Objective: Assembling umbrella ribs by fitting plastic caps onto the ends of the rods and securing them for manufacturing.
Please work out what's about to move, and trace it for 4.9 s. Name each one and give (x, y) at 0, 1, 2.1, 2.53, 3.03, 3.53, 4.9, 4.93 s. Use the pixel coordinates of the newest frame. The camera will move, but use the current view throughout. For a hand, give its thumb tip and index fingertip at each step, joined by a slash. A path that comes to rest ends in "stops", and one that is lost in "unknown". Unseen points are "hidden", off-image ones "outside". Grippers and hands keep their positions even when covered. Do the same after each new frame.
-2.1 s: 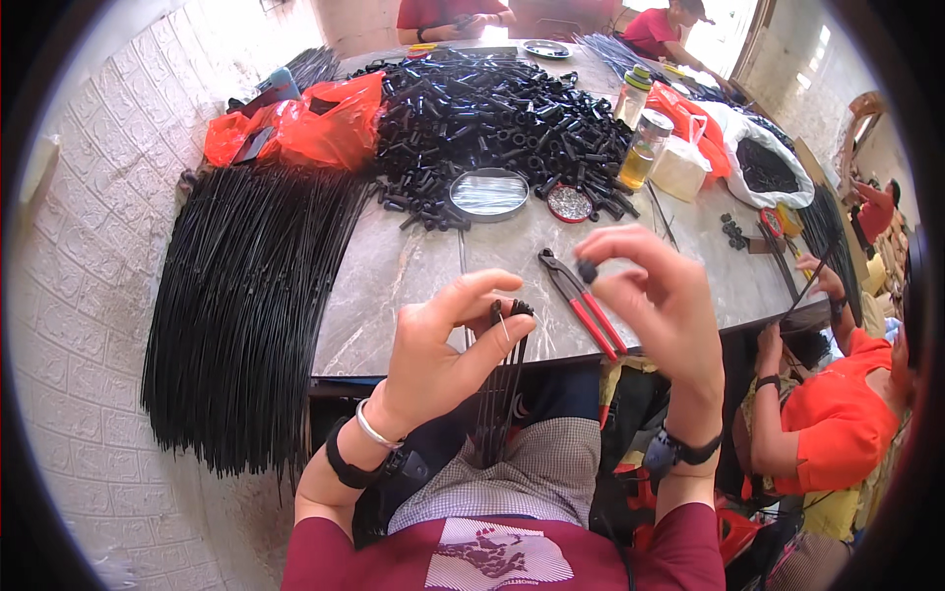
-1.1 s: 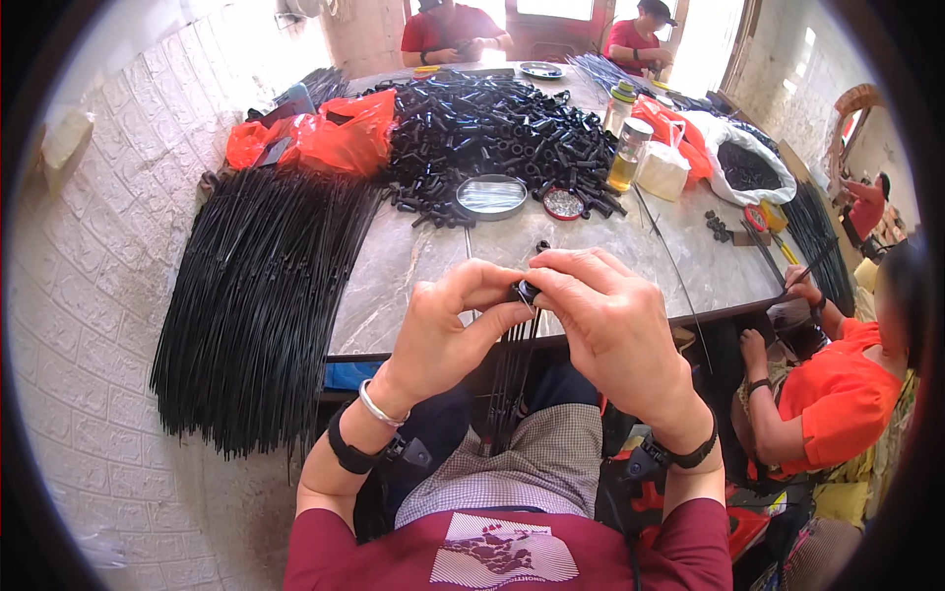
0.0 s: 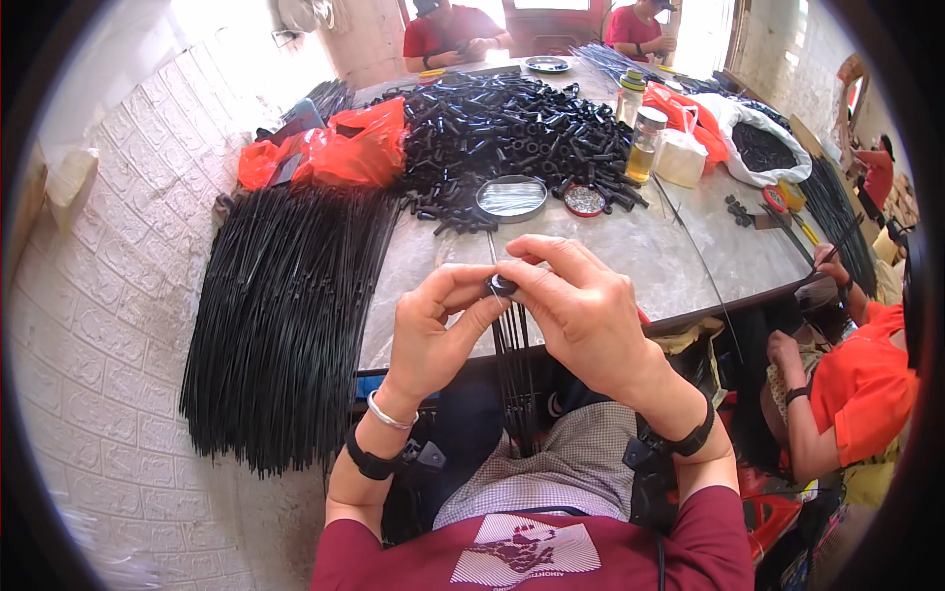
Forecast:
bundle of black umbrella ribs with tie wire: (514, 369) (517, 376) (522, 379) (524, 376) (529, 390) stops
black plastic cap: (503, 284) (503, 282) (501, 280) (499, 285) (483, 313) (485, 311) (502, 286) (502, 286)
left hand: (499, 303)/(493, 271) (507, 306)/(496, 268) (505, 298)/(500, 261) (498, 300)/(503, 265) (472, 327)/(497, 294) (471, 324)/(501, 293) (499, 300)/(500, 257) (499, 301)/(500, 257)
right hand: (528, 289)/(515, 263) (526, 304)/(522, 265) (524, 308)/(521, 263) (521, 302)/(521, 267) (519, 334)/(514, 309) (521, 331)/(518, 307) (519, 320)/(523, 309) (520, 321)/(524, 310)

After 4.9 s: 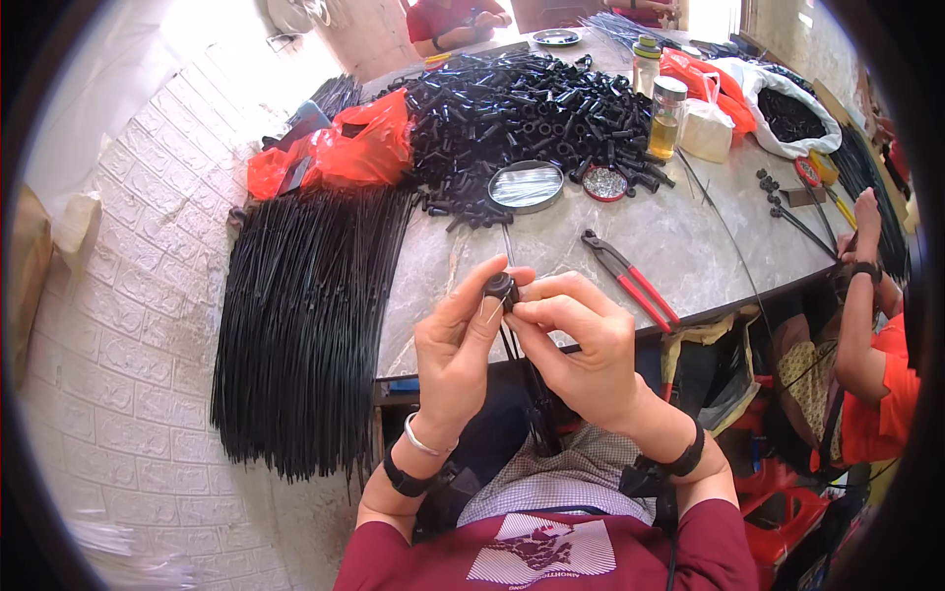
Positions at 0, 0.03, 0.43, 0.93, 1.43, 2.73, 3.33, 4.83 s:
bundle of black umbrella ribs with tie wire: (533, 387) (533, 387) (527, 384) (528, 392) (522, 394) (517, 390) (514, 409) (509, 388)
black plastic cap: (501, 287) (501, 287) (507, 276) (522, 302) (523, 303) (514, 296) (502, 309) (502, 357)
left hand: (498, 300)/(499, 257) (498, 301)/(499, 258) (502, 301)/(497, 258) (532, 332)/(525, 270) (541, 330)/(538, 287) (529, 315)/(527, 281) (516, 330)/(518, 292) (465, 373)/(513, 291)
right hand: (518, 321)/(522, 310) (519, 321)/(523, 310) (526, 305)/(527, 296) (531, 346)/(531, 307) (529, 341)/(531, 316) (525, 329)/(522, 311) (512, 341)/(524, 320) (507, 412)/(531, 332)

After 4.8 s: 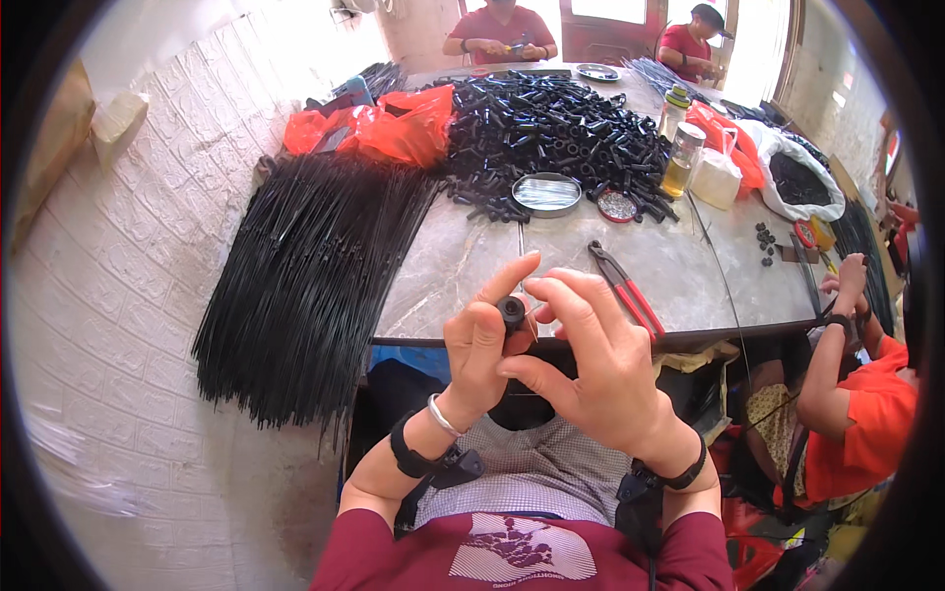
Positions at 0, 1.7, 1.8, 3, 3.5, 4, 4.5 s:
bundle of black umbrella ribs with tie wire: (515, 340) (499, 331) (504, 333) (509, 353) (512, 354) (506, 355) (502, 362)
black plastic cap: (511, 310) (494, 314) (500, 316) (508, 335) (511, 336) (503, 338) (501, 345)
red-handled pincers: (625, 285) (567, 351) (567, 349) (574, 388) (574, 395) (576, 384) (560, 409)
left hand: (477, 314)/(524, 256) (473, 287)/(524, 307) (482, 289)/(528, 305) (497, 305)/(534, 325) (500, 303)/(538, 328) (489, 306)/(527, 324) (481, 312)/(532, 352)
right hand: (512, 362)/(538, 284) (593, 383)/(582, 347) (592, 380)/(581, 342) (573, 426)/(586, 388) (583, 434)/(587, 398) (589, 418)/(597, 381) (591, 454)/(550, 450)

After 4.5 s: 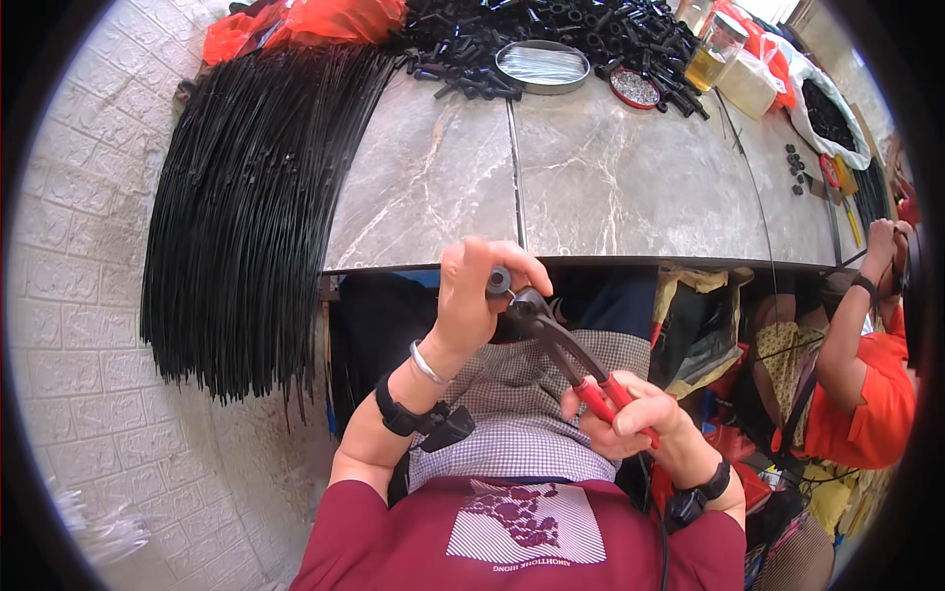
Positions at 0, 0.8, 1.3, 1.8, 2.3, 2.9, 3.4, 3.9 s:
bundle of black umbrella ribs with tie wire: (501, 306) (506, 314) (498, 315) (479, 280) (505, 272) (504, 274) (503, 276) (497, 309)
black plastic cap: (498, 281) (505, 292) (493, 274) (468, 251) (496, 260) (493, 260) (491, 261) (482, 287)
red-handled pincers: (583, 372) (581, 359) (591, 360) (628, 198) (629, 187) stops
left hand: (466, 236)/(540, 283) (488, 241)/(550, 293) (458, 225)/(542, 247) (464, 279)/(500, 257) (474, 264)/(521, 276) unknown
right hand: (618, 427)/(564, 413) (586, 395)/(588, 345) (609, 391)/(591, 380) (623, 231)/(633, 191) (632, 98)/(630, 95) (634, 104)/(639, 106) (662, 78)/(655, 81) (675, 143)/(670, 148)

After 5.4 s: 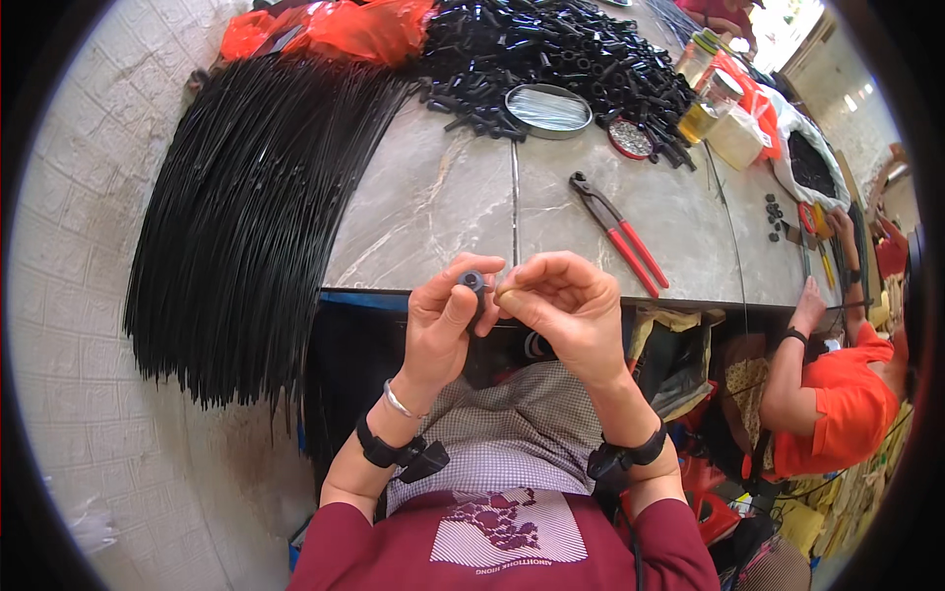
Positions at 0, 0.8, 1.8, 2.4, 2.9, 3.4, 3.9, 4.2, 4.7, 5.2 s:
bundle of black umbrella ribs with tie wire: (475, 310) (466, 320) (486, 344) (463, 321) (439, 303) (471, 330) (490, 352) (490, 349) (492, 356) (493, 359)
black plastic cap: (471, 281) (465, 293) (480, 316) (458, 290) (438, 278) (469, 295) (492, 321) (489, 313) (491, 317) (487, 323)
red-handled pincers: (617, 230) (617, 230) (617, 230) (614, 230) (603, 304) (544, 374) (564, 396) (563, 399) (575, 404) (555, 397)
tiny silver metal sleeve: (498, 293) (482, 297) (496, 315) hidden hidden hidden hidden hidden hidden hidden
left hand: (459, 296)/(499, 264) (452, 307)/(490, 275) (464, 323)/(512, 299) (433, 282)/(495, 288) (417, 243)/(453, 280) (451, 258)/(502, 294) (478, 283)/(515, 328) (472, 277)/(518, 312) (470, 279)/(520, 314) (463, 287)/(512, 311)
right hand: (513, 300)/(516, 277) (493, 303)/(498, 281) (501, 307)/(523, 277) (608, 256)/(631, 220) (613, 348)/(592, 328) (573, 400)/(535, 385) (581, 415)/(562, 421) (583, 408)/(551, 401) (595, 419)/(569, 421) (567, 421)/(568, 437)

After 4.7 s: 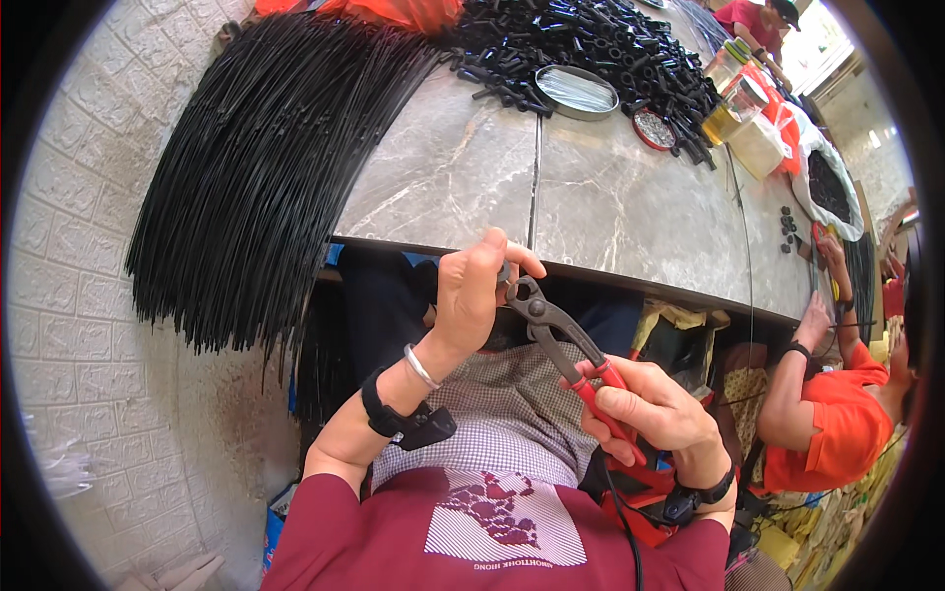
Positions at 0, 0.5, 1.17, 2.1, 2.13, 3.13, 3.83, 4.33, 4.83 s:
bundle of black umbrella ribs with tie wire: (501, 313) (501, 316) hidden (365, 396) (368, 393) hidden hidden hidden hidden
red-handled pincers: (582, 369) (562, 362) (629, 205) stops
small bunch of black umbrella ribs: hidden hidden hidden hidden hidden hidden hidden (357, 169) (366, 196)
left hand: (487, 230)/(532, 275) (479, 238)/(525, 271) (589, 335)/(587, 311) (355, 435)/(345, 426) (357, 433)/(347, 424) (389, 437)/(385, 430) (329, 262)/(320, 228) (331, 239)/(311, 241) (349, 282)/(343, 265)
right hand: (600, 389)/(572, 391) (571, 390)/(570, 408) (605, 302)/(602, 265) (491, 373)/(474, 339) (498, 369)/(481, 337) (494, 375)/(477, 350) (496, 310)/(480, 301) (376, 275)/(367, 282) (359, 215)/(346, 239)

